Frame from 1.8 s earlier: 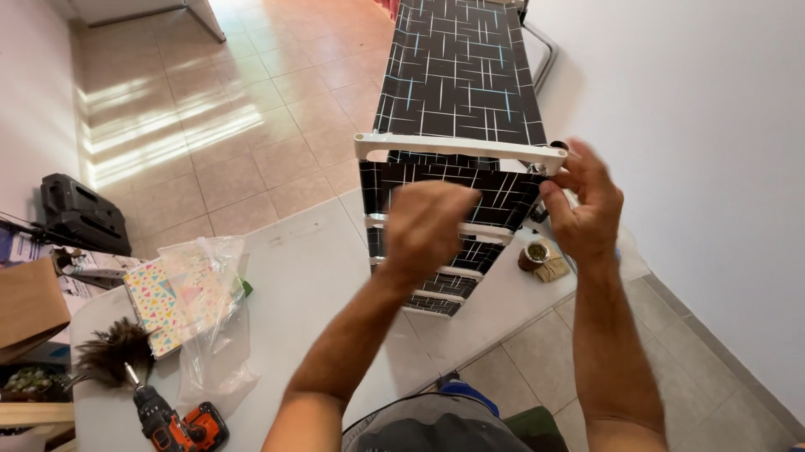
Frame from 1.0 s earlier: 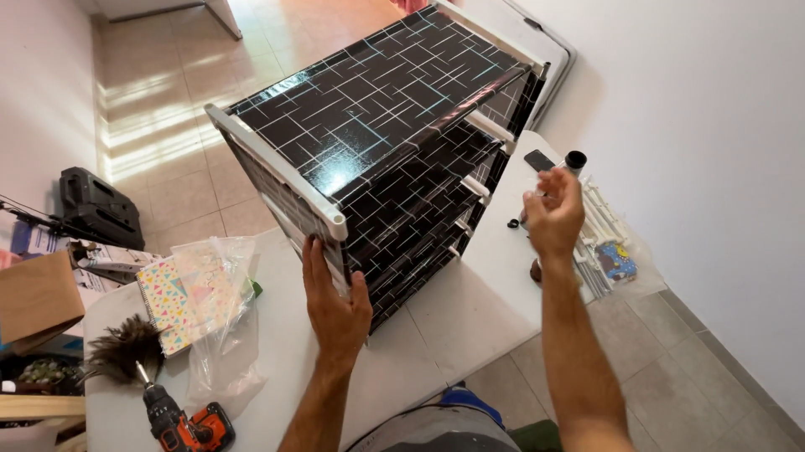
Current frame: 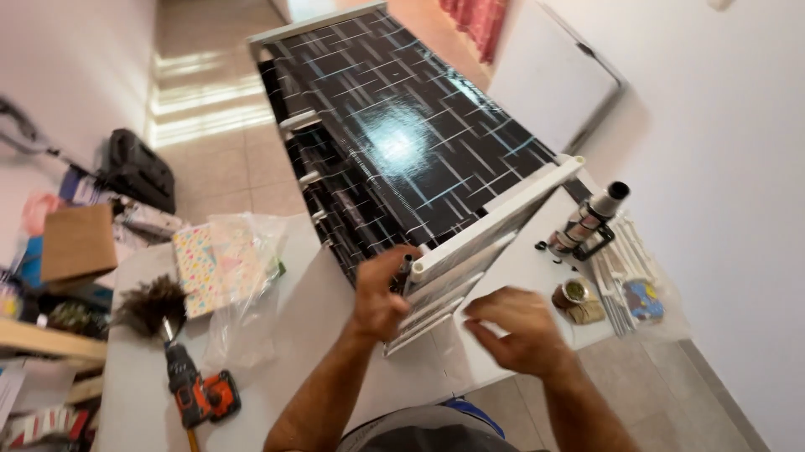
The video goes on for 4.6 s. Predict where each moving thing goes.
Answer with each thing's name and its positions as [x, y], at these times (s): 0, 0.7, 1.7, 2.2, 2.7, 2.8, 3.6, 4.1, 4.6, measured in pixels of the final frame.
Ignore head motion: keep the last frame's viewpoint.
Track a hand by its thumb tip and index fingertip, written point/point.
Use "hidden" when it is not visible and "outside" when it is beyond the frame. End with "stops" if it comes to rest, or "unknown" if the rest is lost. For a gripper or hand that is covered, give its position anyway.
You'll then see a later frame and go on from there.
black patterned shoe rack with white frame: [409, 195] [405, 204] [404, 203] [404, 206] [405, 189] [415, 187] [475, 171] [465, 162] [464, 163]
left hand: [408, 291]/[427, 254] [435, 275]/[417, 244] [421, 272]/[427, 269] [417, 266]/[422, 269] [396, 257]/[400, 263] [383, 257]/[393, 262] [493, 248]/[479, 208] [513, 239]/[495, 230] [517, 234]/[497, 229]
right hand: [461, 321]/[461, 311] [427, 269]/[407, 252] [416, 260]/[410, 246] [410, 261]/[408, 248] [490, 242]/[508, 189] [573, 220]/[600, 155] [514, 225]/[513, 197] [511, 210]/[517, 190] [510, 215]/[516, 196]

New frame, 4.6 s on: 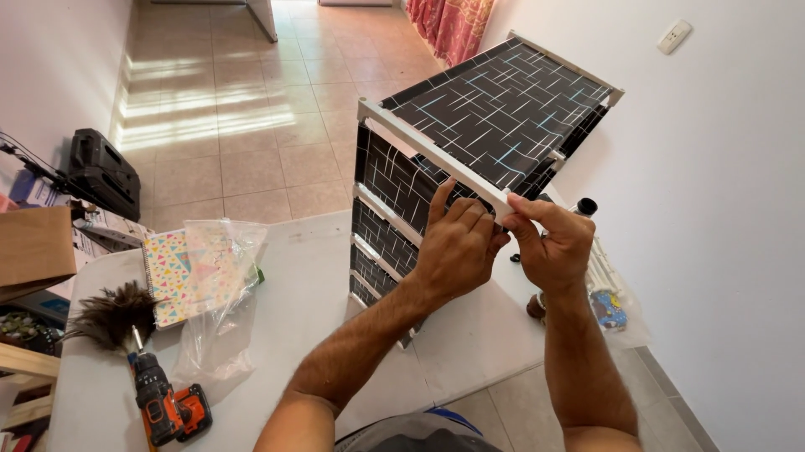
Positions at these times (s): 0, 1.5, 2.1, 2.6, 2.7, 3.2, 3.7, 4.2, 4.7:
black patterned shoe rack with white frame: [463, 166] [500, 188] [499, 189] [501, 186] [502, 184] [501, 185] [473, 177] [481, 173] [444, 174]
left hand: [511, 232]/[491, 230] [427, 131]/[434, 166] [403, 197]/[405, 181] [411, 183]/[417, 135] [411, 183]/[417, 135] [415, 181]/[417, 137] [380, 149]/[372, 100] [454, 217]/[449, 172] [319, 133]/[310, 98]
right hand: [507, 213]/[512, 197] [600, 219]/[606, 201] [535, 260]/[558, 245] [548, 252]/[601, 219] [549, 252]/[603, 220] [552, 250]/[601, 223] [495, 260]/[556, 210] [591, 145]/[637, 121] [562, 187]/[600, 158]

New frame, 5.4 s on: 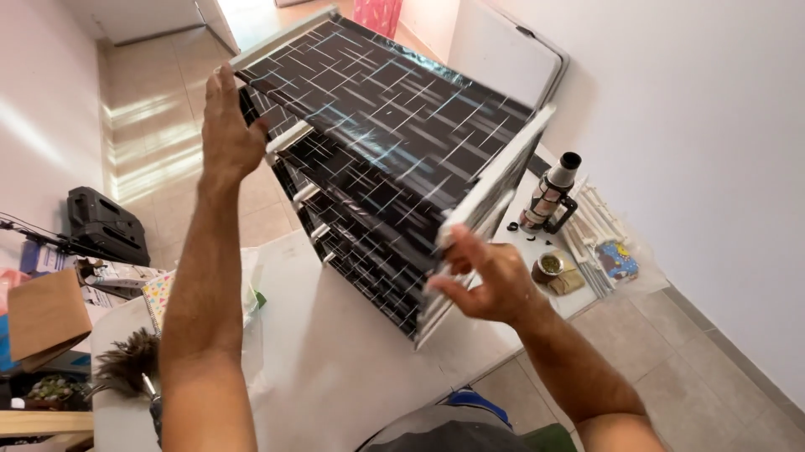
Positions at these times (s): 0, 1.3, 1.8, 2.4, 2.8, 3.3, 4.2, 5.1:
black patterned shoe rack with white frame: [384, 182] [396, 162] [405, 158] [412, 149] [407, 141] [396, 142] [403, 151] [427, 173]
left hand: [266, 108]/[218, 59] [379, 248]/[371, 228] [294, 175]/[273, 167] [369, 199]/[345, 159] [463, 176]/[433, 146] [429, 110]/[419, 118] [504, 96]/[487, 111] [445, 337]/[434, 324]
right hand: [434, 270]/[458, 221] [547, 95]/[542, 93] [478, 200]/[499, 178] [510, 164]/[523, 145] [514, 165]/[520, 142] [519, 162]/[523, 139] [525, 158]/[528, 145] [520, 247]/[517, 223]

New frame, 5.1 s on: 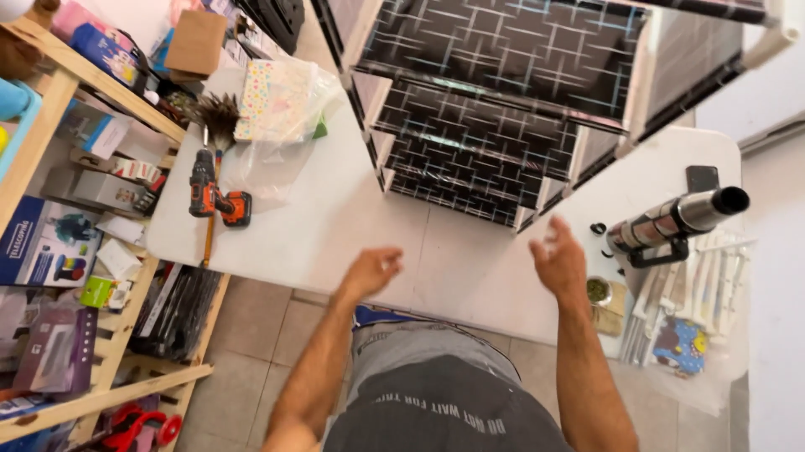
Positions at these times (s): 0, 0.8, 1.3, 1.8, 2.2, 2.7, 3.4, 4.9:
black patterned shoe rack with white frame: [497, 94] [450, 119] [428, 188] [429, 179] [405, 152] [440, 134] [434, 128] [439, 169]
left hand: [397, 259]/[400, 243] [334, 81]/[331, 97] [352, 143]/[348, 157] [307, 229]/[318, 236] [297, 214]/[324, 188] [434, 255]/[445, 207] [337, 171]/[353, 165] [363, 154]/[356, 136]
right hand: [532, 239]/[553, 215] [540, 173]/[550, 163] [498, 216]/[503, 209] [487, 255]/[499, 253] [496, 229]/[497, 225] [479, 226]/[477, 224] [461, 195]/[467, 180] [512, 196]/[508, 201]

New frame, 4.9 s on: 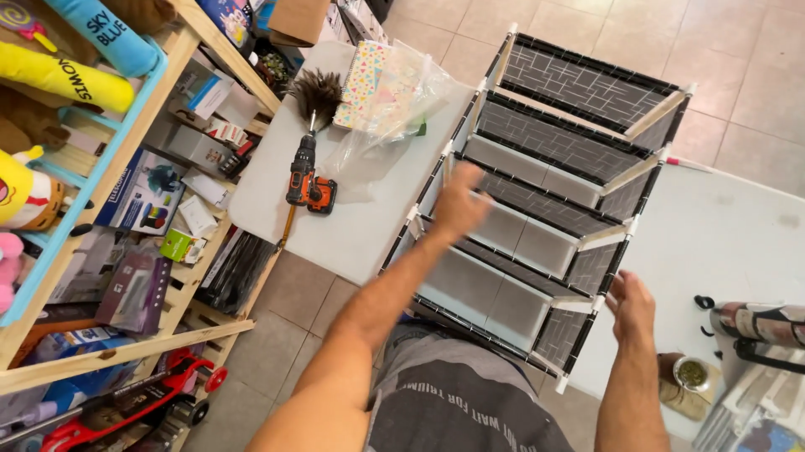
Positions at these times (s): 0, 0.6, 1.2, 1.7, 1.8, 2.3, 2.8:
black patterned shoe rack with white frame: [538, 207] [596, 144] [633, 138] [638, 164] stops
clear plastic bag: [392, 119] [392, 119] [392, 119] [392, 119] [392, 119] [392, 119] [432, 263]
left hand: [490, 200]/[485, 179] [440, 159]/[445, 147] [462, 167]/[475, 147] [423, 194]/[420, 173] [392, 192]/[389, 190] [396, 204]/[396, 198] [414, 300]/[408, 288]
right hand: [635, 273]/[624, 272] [702, 239]/[687, 235] [714, 272]/[709, 258] [703, 296]/[713, 305] [685, 306]/[681, 300] [503, 277]/[509, 275] [494, 295]/[487, 281]

